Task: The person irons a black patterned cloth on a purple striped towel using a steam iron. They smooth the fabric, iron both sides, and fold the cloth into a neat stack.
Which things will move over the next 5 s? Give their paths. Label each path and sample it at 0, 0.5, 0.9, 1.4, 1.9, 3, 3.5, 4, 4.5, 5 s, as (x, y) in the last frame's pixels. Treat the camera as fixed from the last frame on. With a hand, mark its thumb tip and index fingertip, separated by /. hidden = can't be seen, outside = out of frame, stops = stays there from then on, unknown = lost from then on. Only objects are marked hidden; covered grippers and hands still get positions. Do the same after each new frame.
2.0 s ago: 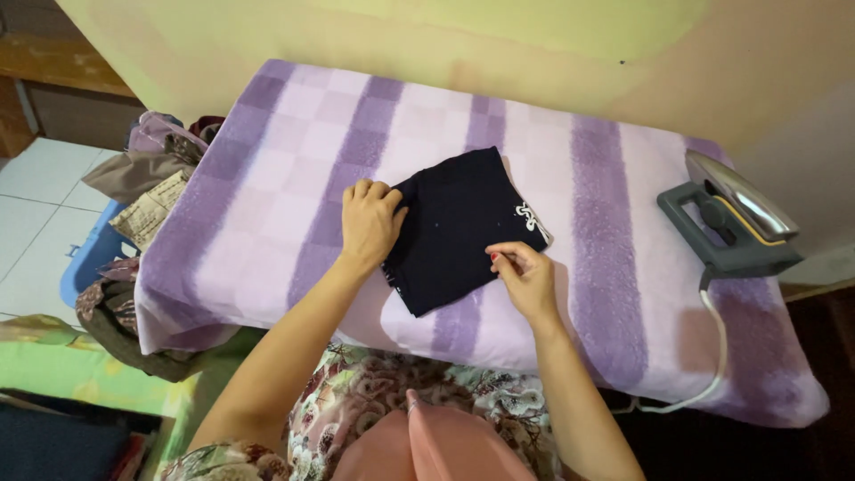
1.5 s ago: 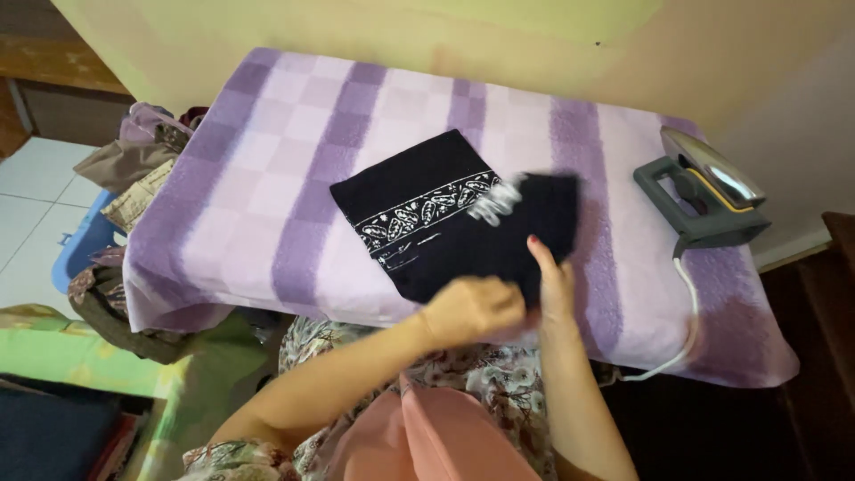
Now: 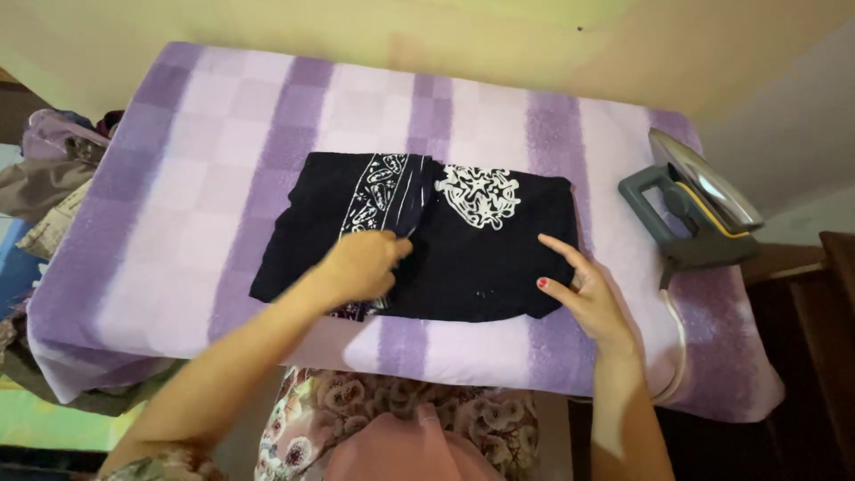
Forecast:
black patterned cloth: (421, 238) (372, 229) (369, 222) (366, 232) (368, 235) (398, 201) (387, 180) outside (401, 154) (404, 188)
left hand: (380, 274)/(396, 258) (122, 229)/(115, 220) (338, 272)/(330, 242) (376, 278)/(379, 277) (329, 184)/(330, 185) (195, 252)/(186, 246) (180, 197)/(181, 187) unknown
right hand: (541, 289)/(543, 239) (550, 316)/(545, 248) (553, 289)/(550, 272) (547, 302)/(545, 293) (575, 212)/(552, 185) (595, 276)/(603, 267) (600, 245)/(601, 221) outside (614, 241)/(614, 235) (610, 299)/(622, 279)

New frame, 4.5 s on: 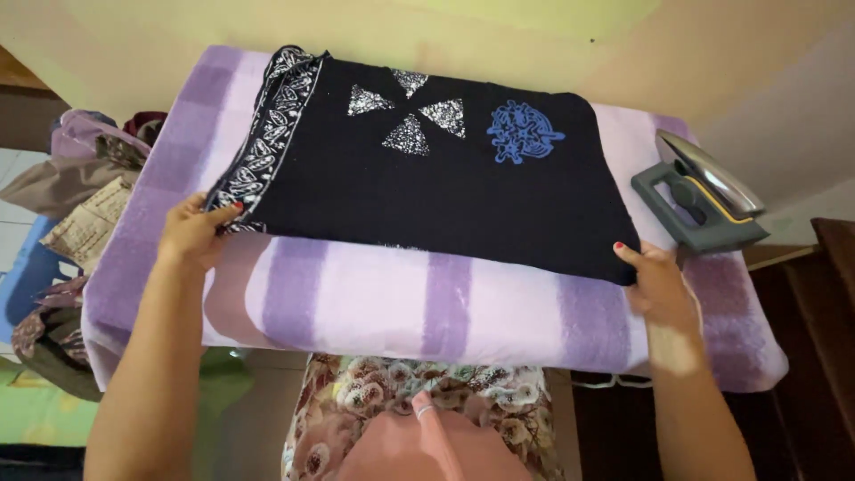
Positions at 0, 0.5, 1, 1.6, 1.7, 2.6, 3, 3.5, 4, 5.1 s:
black patterned cloth: (421, 167) (424, 198) stops
grey steam iron: (697, 198) (697, 198) (697, 198) (589, 226) (550, 251) (472, 138) (390, 147) (300, 154) (277, 128) (205, 220)
left hand: (238, 213)/(225, 199) (227, 278)/(200, 244) (500, 302)/(509, 255) (457, 250)/(453, 210) (447, 253)/(443, 210) (372, 216)/(364, 178) (297, 181)/(289, 155) (249, 177)/(223, 156) (251, 209)/(216, 185) (237, 301)/(216, 277)
right hand: (620, 249)/(618, 245) (616, 305)/(627, 286) (631, 237)/(645, 216) (580, 225)/(617, 225) (529, 258)/(572, 254) (458, 144)/(496, 149) (394, 168)/(436, 158) (330, 190)/(375, 172) (297, 137)/(339, 128) (281, 220)/(330, 202)

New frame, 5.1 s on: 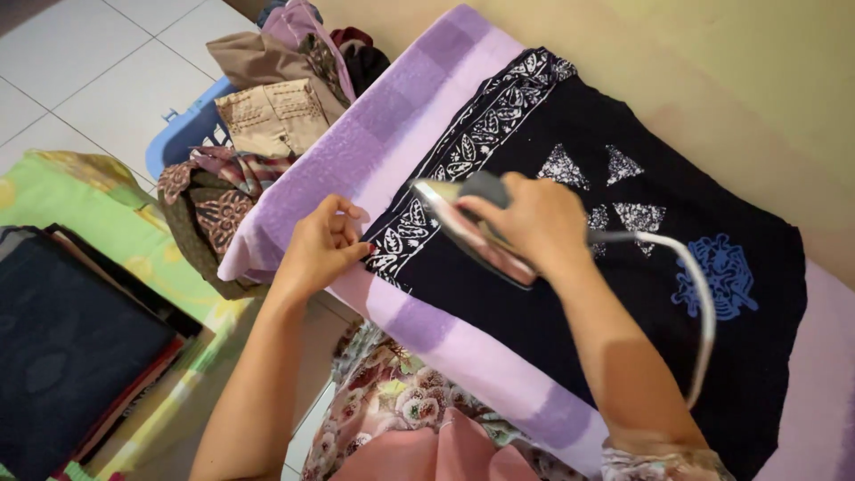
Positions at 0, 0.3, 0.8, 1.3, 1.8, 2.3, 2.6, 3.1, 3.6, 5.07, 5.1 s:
black patterned cloth: (588, 254) (585, 250) (585, 254) (590, 249) (590, 249) (590, 249) (590, 249) (590, 249) (590, 249) (602, 251) (605, 251)
grey steam iron: (484, 227) (495, 286) (447, 270) (394, 237) (440, 235) (420, 255) (476, 169) (566, 209) (581, 340) (786, 346) (783, 342)
left hand: (363, 250)/(355, 216) (360, 258)/(359, 229) (355, 261)/(352, 235) (331, 246)/(315, 221) (397, 286)/(391, 262) (375, 285)/(367, 268) (370, 282)/(359, 273) (420, 227)/(415, 203) (510, 238)/(500, 195) outside outside
right hand: (462, 208)/(510, 211) (479, 270)/(531, 269) (426, 251)/(474, 250) (362, 228)/(422, 227) (427, 224)/(480, 210) (399, 232)/(453, 225) (449, 142)/(496, 155) (545, 189)/(588, 198) (573, 331)/(620, 335) (773, 314)/(822, 337) (771, 314)/(820, 335)

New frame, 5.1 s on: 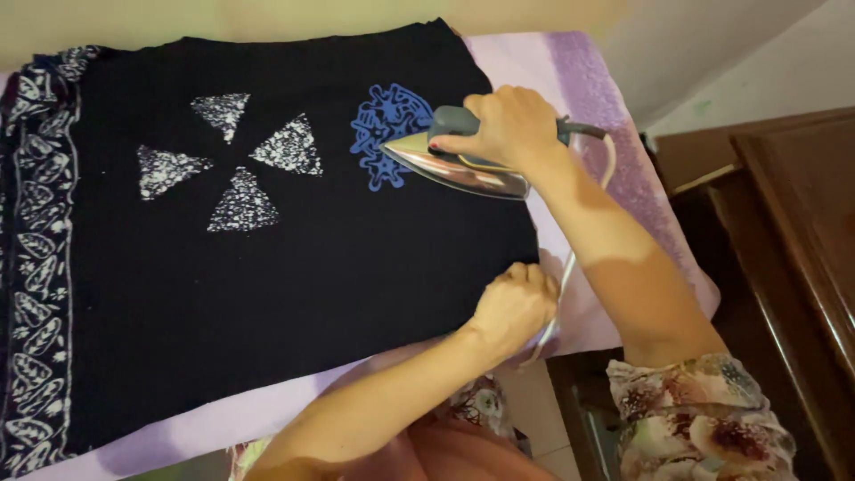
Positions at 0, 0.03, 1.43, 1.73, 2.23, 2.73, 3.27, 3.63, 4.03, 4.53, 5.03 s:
black patterned cloth: (261, 220) (260, 220) (284, 223) (284, 222) (276, 223) (275, 218) (273, 217) (271, 226) stops
grey steam iron: (470, 158) (467, 156) (464, 156) (463, 156) (460, 158) (453, 195) (478, 235) (484, 243) (503, 257) (513, 302) (388, 348)
left hand: (539, 284)/(534, 283) (543, 289)/(540, 286) (520, 283)/(534, 270) (540, 297)/(536, 294) (546, 299)/(551, 281) (562, 310)/(561, 300) (571, 315)/(564, 318) (524, 305)/(520, 302) (443, 295)/(441, 290) (317, 336)/(316, 331) (222, 374)/(228, 372)
right hand: (436, 143)/(487, 126) (437, 143)/(487, 125) (434, 146)/(475, 130) (434, 146)/(476, 130) (432, 150)/(470, 132) (423, 190)/(467, 173) (458, 229)/(488, 216) (465, 232)/(499, 222) (484, 242)/(524, 228) (496, 301)/(534, 284) (359, 364)/(411, 330)

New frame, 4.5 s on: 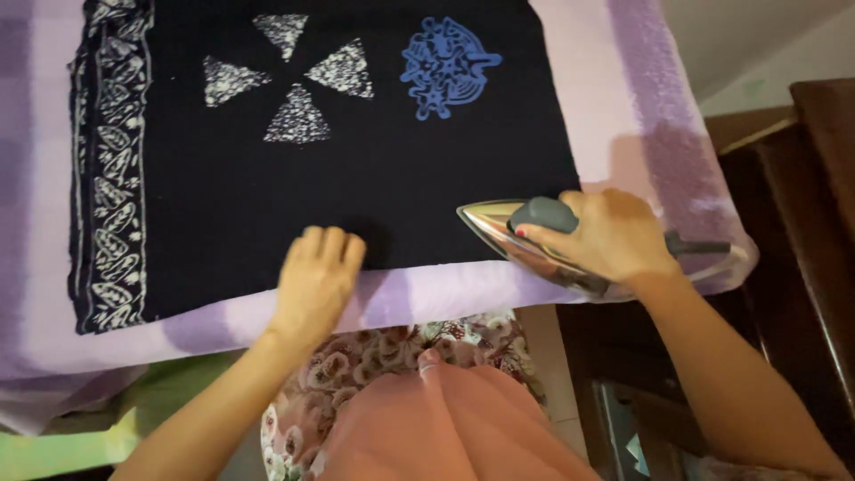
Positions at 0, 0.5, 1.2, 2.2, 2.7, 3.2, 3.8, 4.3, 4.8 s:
grey steam iron: (545, 240) (418, 269) (390, 261) (260, 211) (133, 245) (434, 121) (493, 146) (519, 153) (617, 124)
left hand: (349, 255)/(349, 251) (261, 277)/(266, 276) (200, 288)/(212, 286) (110, 343)/(131, 337) outside (284, 224)/(255, 179) (353, 191)/(331, 144) (327, 190)/(310, 146) (162, 216)/(112, 183)
right hand: (528, 236)/(568, 226) (390, 278)/(442, 256) (361, 267)/(420, 246) (216, 213)/(283, 183) (111, 239)/(179, 217) (394, 110)/(443, 98) (461, 134)/(514, 128) (493, 134)/(542, 133) (606, 81)/(654, 94)

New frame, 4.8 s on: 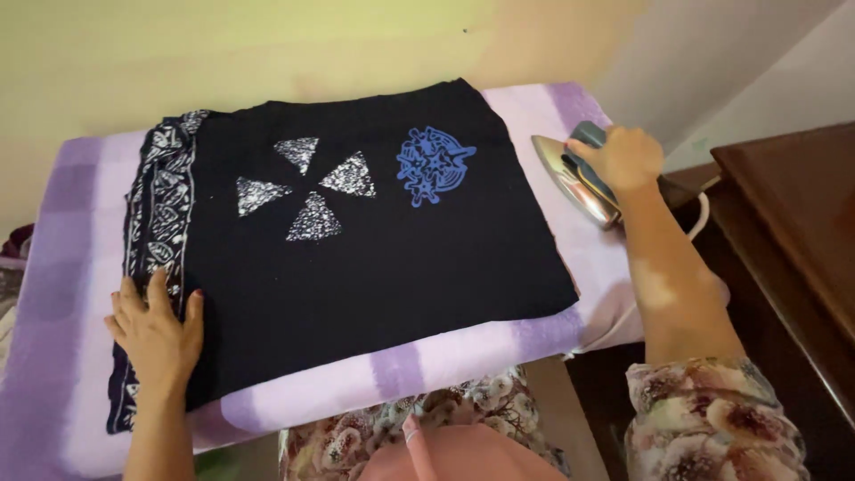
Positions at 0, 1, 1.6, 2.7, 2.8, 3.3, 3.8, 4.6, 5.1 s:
black patterned cloth: (331, 238) (354, 276) (341, 279) stops
grey steam iron: (585, 176) (614, 187) (596, 185) (430, 343) (414, 355) (343, 294) (281, 248) (315, 346) (410, 333)
left hand: (197, 296)/(157, 271) (152, 428)/(146, 406) (323, 358)/(309, 301) (303, 297)/(286, 253) (289, 281)/(273, 239) (188, 239)/(181, 211) (155, 244)/(143, 206) (164, 233)/(179, 210) (265, 216)/(256, 201)
right hand: (566, 144)/(611, 149) (594, 329)/(583, 296) (586, 153)/(630, 150) (399, 362)/(440, 320) (393, 377)/(421, 330) (310, 312)/(360, 271) (244, 261)/(288, 225) (285, 365)/(328, 322) (377, 347)/(419, 314)

